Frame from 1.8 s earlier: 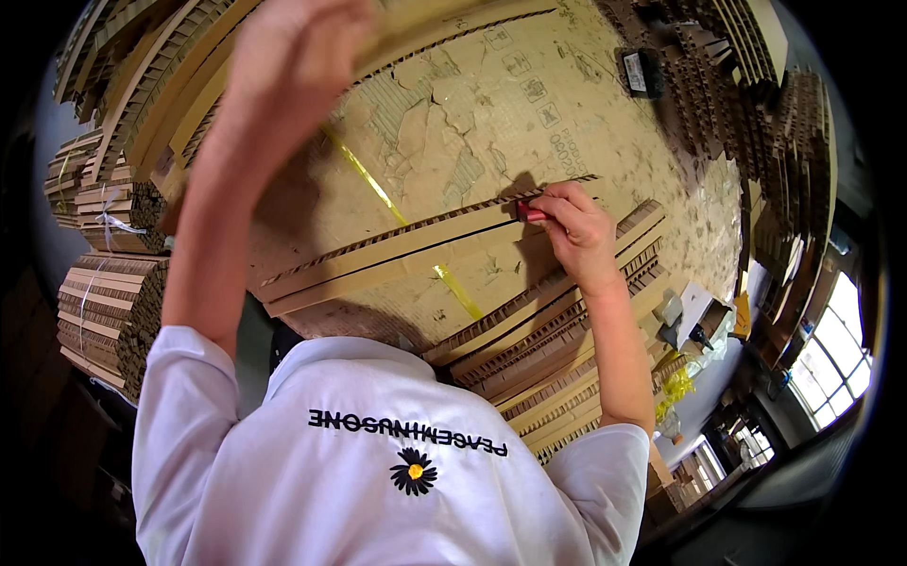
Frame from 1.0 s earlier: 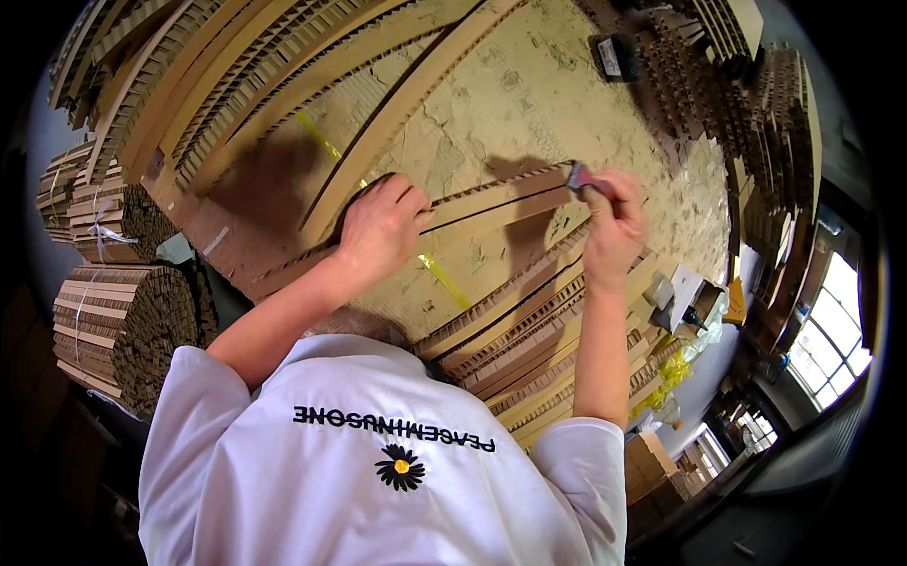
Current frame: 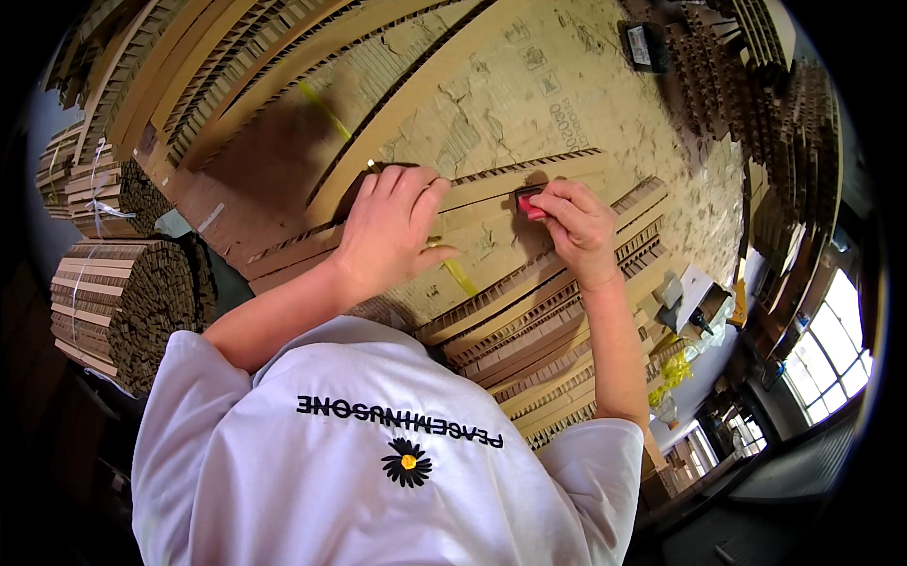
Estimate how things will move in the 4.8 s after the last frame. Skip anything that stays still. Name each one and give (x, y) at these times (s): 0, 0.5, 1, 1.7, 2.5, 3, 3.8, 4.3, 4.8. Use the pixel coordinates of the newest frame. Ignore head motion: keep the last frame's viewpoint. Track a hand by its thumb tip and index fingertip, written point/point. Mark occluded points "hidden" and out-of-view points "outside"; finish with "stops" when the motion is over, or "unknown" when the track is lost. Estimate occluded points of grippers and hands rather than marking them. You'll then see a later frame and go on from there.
red hand stamp: (530, 204) (528, 204) (529, 204) (577, 322) (535, 356) (548, 354) (498, 413) (506, 410) (503, 417)
bunch of cardboard strips: (442, 212) (445, 210) (432, 214) (431, 79) (343, 31) stops
bunch of three cardboard strips: hidden hidden hidden hidden (599, 395) (599, 395) (552, 380) (561, 376) (579, 329)
left hand: (441, 243)/(445, 187) (434, 240)/(448, 180) (409, 244)/(421, 186) (408, 125)/(415, 49) (451, 320)/(474, 275) (460, 340)/(487, 305) (493, 352)/(523, 315) (495, 349)/(524, 315) (470, 282)/(518, 234)
right hand: (542, 213)/(539, 201) (542, 212)/(537, 201) (541, 211)/(537, 200) (583, 332)/(585, 320) (531, 357)/(537, 353) (547, 359)/(551, 355) (500, 420)/(503, 409) (508, 417)/(510, 406) (506, 425)/(507, 416)

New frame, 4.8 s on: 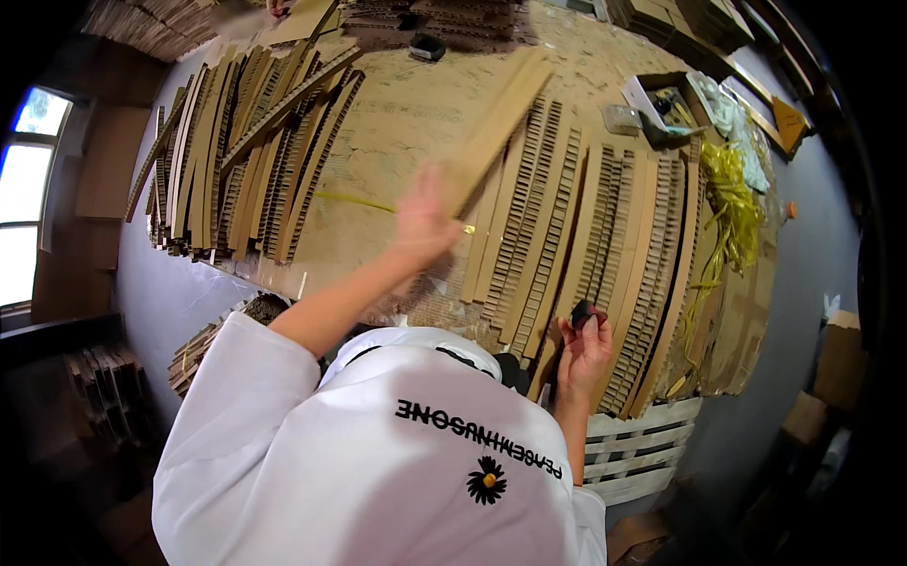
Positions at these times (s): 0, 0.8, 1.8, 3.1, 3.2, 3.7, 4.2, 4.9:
red hand stamp: (584, 314) (405, 166) (401, 159) (401, 159) (400, 159) (411, 164) stops
bunch of three cardboard strips: (472, 160) (339, 192) (314, 191) (318, 194) stops
left hand: (455, 224)/(438, 171) (398, 244)/(365, 210) (378, 265)/(348, 228) (380, 265)/(358, 227) (379, 265)/(363, 229) stops
right hand: (592, 319)/(588, 311) (411, 168)/(406, 160) (409, 155)/(395, 152) (409, 156)/(396, 152) (410, 155)/(396, 151) (421, 163)/(406, 157) stops

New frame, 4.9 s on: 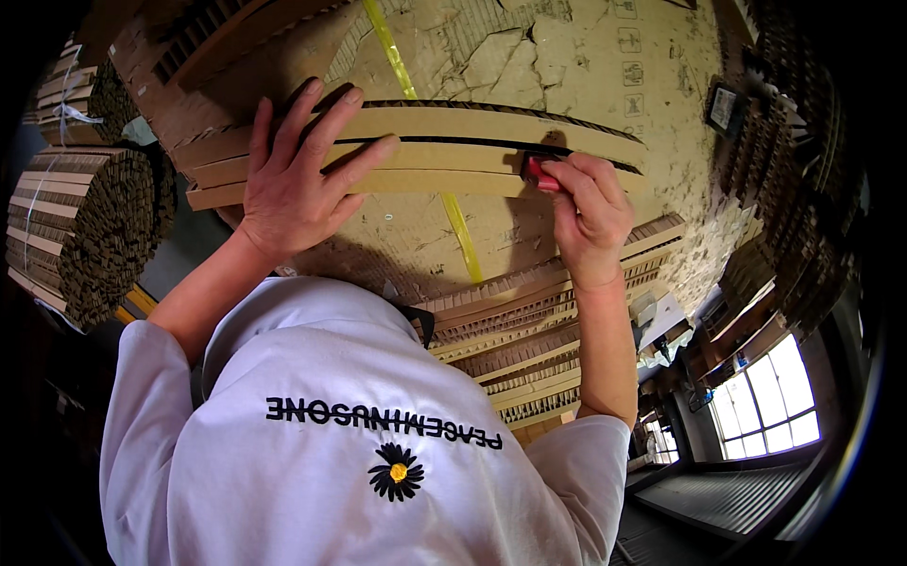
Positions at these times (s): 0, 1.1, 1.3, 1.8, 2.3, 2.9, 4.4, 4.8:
red hand stamp: (540, 171) (521, 194) (518, 193) (516, 193) (516, 191) (686, 302) (459, 383) (482, 339)
bunch of three cardboard strips: (422, 150) (421, 145) (422, 145) (422, 147) (423, 148) (430, 111) outside outside
left hand: (349, 195)/(387, 147) (350, 182)/(389, 158) (352, 182)/(390, 159) (346, 187)/(389, 159) (349, 187)/(389, 157) (353, 169)/(396, 138) unknown
right hand: (555, 180)/(553, 164) (526, 206)/(532, 190) (530, 206)/(529, 188) (531, 213)/(527, 192) (528, 208)/(526, 190) (675, 312)/(681, 297) (461, 386)/(466, 376) (483, 341)/(489, 331)

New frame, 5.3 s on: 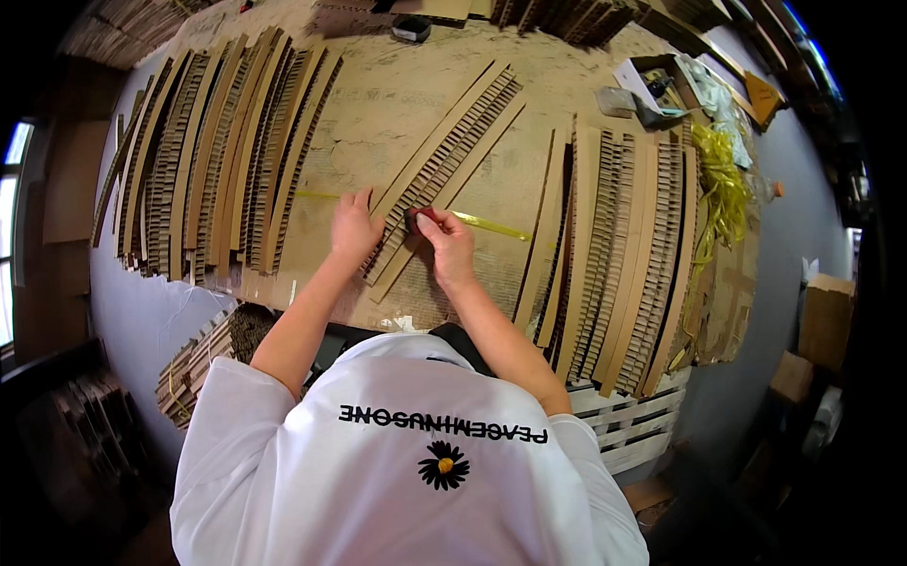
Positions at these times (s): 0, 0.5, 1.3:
red hand stamp: (419, 219) (484, 226) (506, 228)
long honeycomb cardboard strip: (446, 171) (445, 180) (454, 190)
long honeycomb cardboard strip: (452, 191) (471, 195) (492, 195)
left hand: (380, 220)/(364, 188) (425, 265)/(426, 253) (454, 271)/(445, 266)
right hand: (422, 218)/(422, 213) (488, 223)/(488, 221) (509, 221)/(506, 222)

